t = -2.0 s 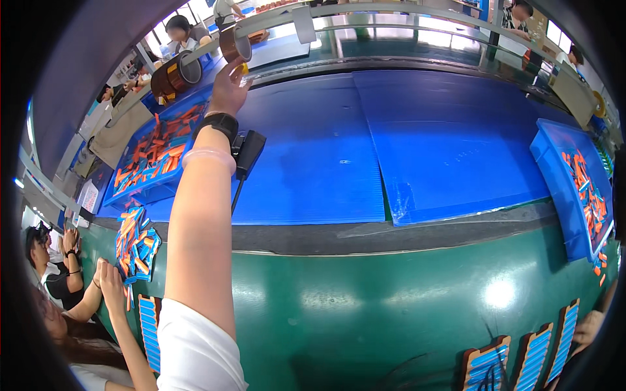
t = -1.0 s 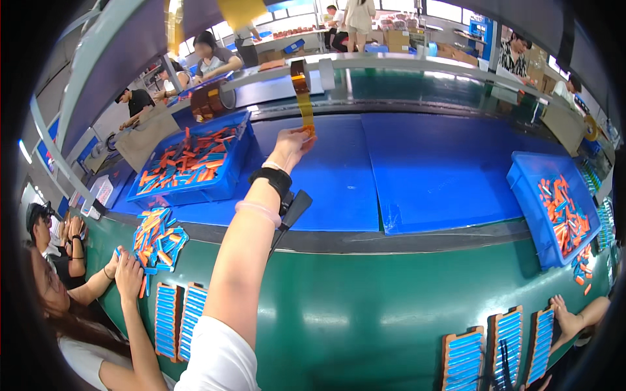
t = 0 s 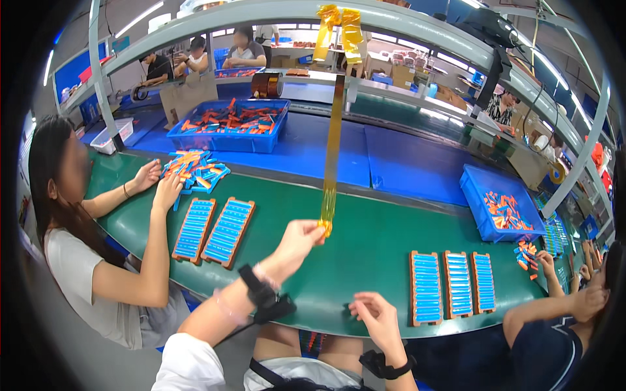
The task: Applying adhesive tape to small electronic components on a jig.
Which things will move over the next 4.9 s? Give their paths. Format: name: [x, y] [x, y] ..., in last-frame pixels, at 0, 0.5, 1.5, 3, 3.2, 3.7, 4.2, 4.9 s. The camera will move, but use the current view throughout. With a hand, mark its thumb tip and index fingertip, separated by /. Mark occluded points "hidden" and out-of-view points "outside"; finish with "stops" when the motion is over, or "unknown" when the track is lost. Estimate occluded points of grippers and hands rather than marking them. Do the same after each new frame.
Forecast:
long amber tape strip: [333, 161] [335, 225] [334, 203] [323, 220] [328, 223] [321, 214] [321, 218] [336, 206]
crumpled amber tape scrap: hidden hidden hidden [314, 342] [318, 344] [305, 348] [307, 347] [294, 320]
black cutter blade: hidden hidden hidden [351, 320] [347, 321] [361, 306] [348, 292] [361, 292]
left hand: [323, 229]/[329, 230] [321, 349]/[325, 342] [324, 314]/[326, 309] [316, 328]/[321, 296] [320, 331]/[326, 298] [310, 332]/[315, 281] [312, 328]/[287, 274] [291, 304]/[264, 249]
right hand: [357, 301]/[355, 298] [331, 325]/[327, 325] [365, 325]/[372, 311] [352, 326]/[354, 316] [346, 326]/[348, 316] [363, 317]/[363, 299] [317, 302]/[321, 305] [335, 301]/[338, 306]

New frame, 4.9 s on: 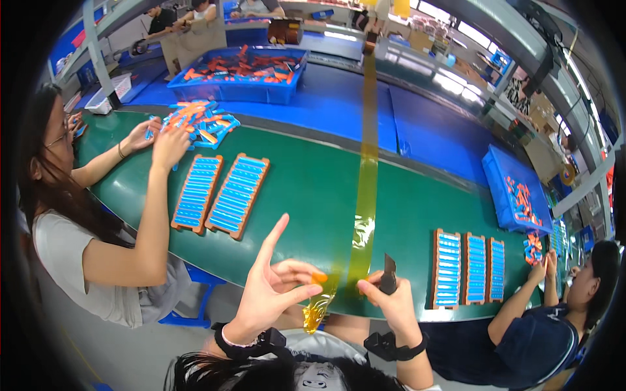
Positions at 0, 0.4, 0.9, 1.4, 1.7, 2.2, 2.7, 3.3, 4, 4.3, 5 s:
long amber tape strip: [368, 174] [370, 172] [369, 161] [367, 163] [367, 157] [356, 158] [356, 153] [344, 160] [350, 171] [344, 172] [360, 184]
crumpled amber tape scrap: [318, 308] [369, 148] outside outside outside outside outside outside outside hidden hidden
black cutter blade: [388, 275] [382, 277] [379, 280] [380, 280] [379, 275] [428, 251] outside hidden hidden hidden hidden
brown grooved jig: [447, 269] [447, 269] [447, 269] [447, 269] [447, 269] [447, 269] [447, 269] [447, 269] [437, 274] [415, 279] [346, 256]
row of blue components: [448, 269] [448, 269] [448, 269] [448, 269] [448, 269] [448, 269] [448, 269] [448, 269] [438, 274] [416, 279] [347, 255]
left hand: [318, 292]/[284, 224] [374, 116]/[346, 71] outside outside [389, 177]/[363, 168] [331, 278]/[332, 280] [336, 285]/[337, 281] [328, 280]/[331, 277] [315, 276]/[320, 273] [314, 280]/[319, 276] [342, 293]/[333, 293]
right hand: [360, 284]/[361, 288] [359, 283]/[359, 287] [361, 283]/[358, 289] [361, 284]/[359, 291] [361, 280]/[360, 284] [411, 252]/[422, 240] [513, 9]/outside [516, 113]/[537, 68] [435, 313]/[461, 292] [416, 321]/[446, 298] [366, 276]/[362, 269]

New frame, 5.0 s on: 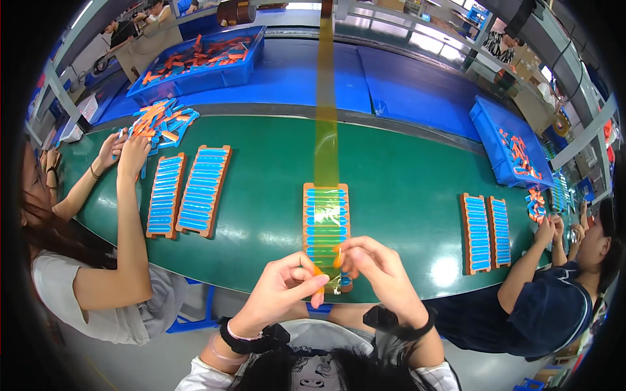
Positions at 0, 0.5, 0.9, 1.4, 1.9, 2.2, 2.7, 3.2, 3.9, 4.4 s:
long amber tape strip: [327, 152] [338, 168] [334, 170] [343, 176] [345, 195] [345, 199] [345, 197] [346, 199] [347, 201] [348, 204]
brown grooved jig: [327, 235] [327, 235] [327, 235] [327, 238] [329, 254] [333, 256] [335, 252] stops
row of blue components: [327, 232] [327, 232] [327, 232] [327, 238] [329, 254] [332, 255] [335, 251] stops
left hand: [323, 280]/[313, 281] [337, 320]/[328, 323] [335, 318]/[328, 316] [315, 294]/[305, 261] [318, 313]/[305, 280] [319, 318]/[309, 284] [311, 319]/[309, 322] [309, 320]/[313, 320] [311, 318]/[316, 318] [322, 321]/[336, 304]
right hand: [348, 258]/[345, 249] [346, 303]/[347, 302] [343, 302]/[343, 301] [349, 302]/[349, 296] [346, 294]/[349, 287] [345, 295]/[349, 287] [346, 293]/[351, 286] [346, 291]/[350, 284] stops

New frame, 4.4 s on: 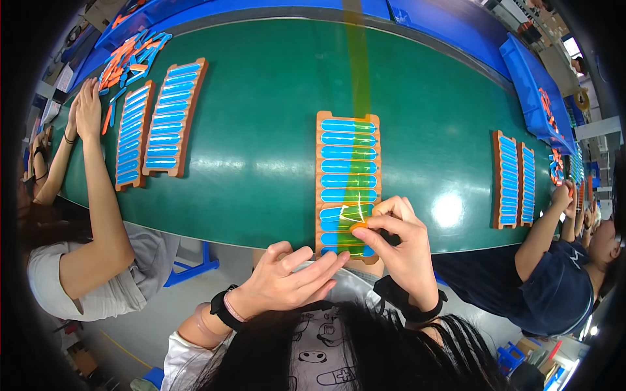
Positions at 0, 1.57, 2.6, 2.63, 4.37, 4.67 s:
long amber tape strip: [362, 122] [351, 111] [347, 111] [348, 109] [361, 90] [358, 91]
left hand: [326, 276]/[344, 257] [310, 259]/[323, 211] [300, 265]/[312, 227] [299, 263]/[312, 226] [363, 38]/[373, 53] [366, 36]/[373, 49]
right hand: [356, 235]/[361, 226] [360, 276]/[356, 256] [353, 277]/[356, 252] [352, 276]/[356, 252] [359, 202]/[384, 191] [360, 186]/[387, 175]

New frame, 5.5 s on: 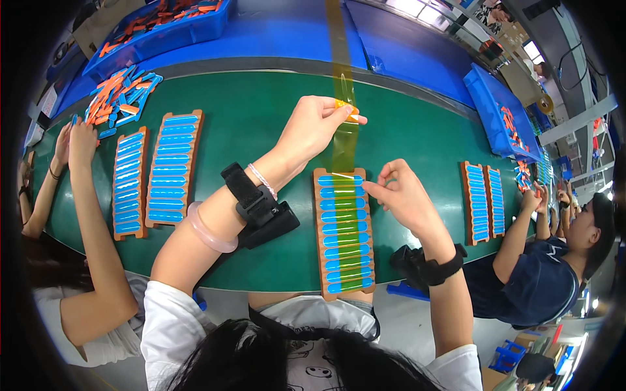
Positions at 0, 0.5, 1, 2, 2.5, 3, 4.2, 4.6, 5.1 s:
long amber tape strip: [344, 142] [343, 142] [343, 141] [327, 90] [283, 22] [300, 28] [317, 57] [310, 52] [308, 41]
brown grooved jig: [344, 233] [344, 233] [344, 233] [344, 233] [334, 211] [368, 120] [462, 130] stops
brown grooved jig: [475, 203] [475, 203] [475, 203] [475, 203] [475, 203] [475, 203] [469, 203] [417, 232] [332, 203]
row of blue components: [344, 233] [344, 233] [344, 233] [338, 210] [332, 121] [275, 177] [304, 215] [273, 207] [283, 196]
row of blue components: [477, 203] [477, 203] [477, 203] [477, 203] [477, 203] [477, 203] [469, 203] [417, 232] [333, 203]
left hand: [352, 107]/[358, 116] [351, 108]/[355, 116] [351, 107]/[356, 114] [349, 124]/[311, 81] [275, 3]/[309, 27] [267, 122]/[276, 110] [276, 161]/[291, 160] [244, 147]/[261, 154] [264, 142]/[274, 149]
right hand: [365, 186]/[383, 180] [363, 189]/[384, 184] [362, 191]/[380, 190] [378, 197]/[394, 185] [318, 210]/[352, 161] [366, 137]/[341, 94] [456, 242]/[489, 228] [400, 284]/[450, 256] [344, 256]/[372, 214]

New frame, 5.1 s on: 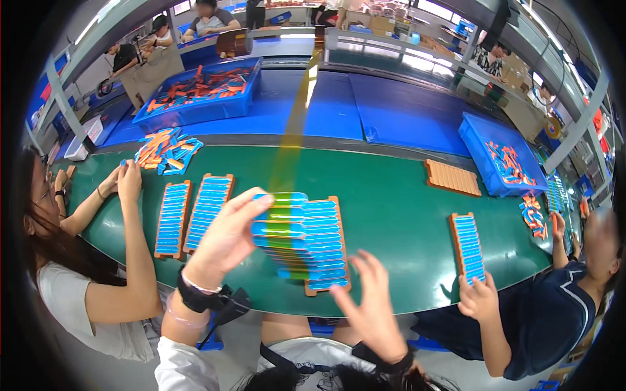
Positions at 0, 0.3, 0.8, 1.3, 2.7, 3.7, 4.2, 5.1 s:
long amber tape strip: [293, 132] [318, 134] [339, 198] [338, 202] [342, 219] [344, 200] [346, 202] [285, 141]
brown grooved jig: [323, 245] [323, 245] [323, 245] [328, 258] [346, 272] stops
row of blue components: [282, 235] [315, 241] [345, 342] [346, 340] [350, 329] [345, 322] [347, 321] [266, 307]
row of blue components: [324, 245] [324, 245] [324, 245] [328, 258] [346, 272] [346, 272] [346, 272] [284, 238]
left hand: [268, 198]/[275, 203] [308, 208]/[308, 216] [340, 345]/[336, 344] [319, 311]/[306, 278] [325, 333]/[346, 332] [339, 221]/[329, 199] [353, 173]/[356, 181] [284, 143]/[299, 129]
right hand: [332, 287]/[355, 255] [323, 208]/[323, 218] [349, 342]/[345, 338] [349, 336]/[355, 325] [371, 325]/[385, 320] [356, 312]/[364, 299] [353, 277]/[364, 265] [324, 270]/[339, 216]

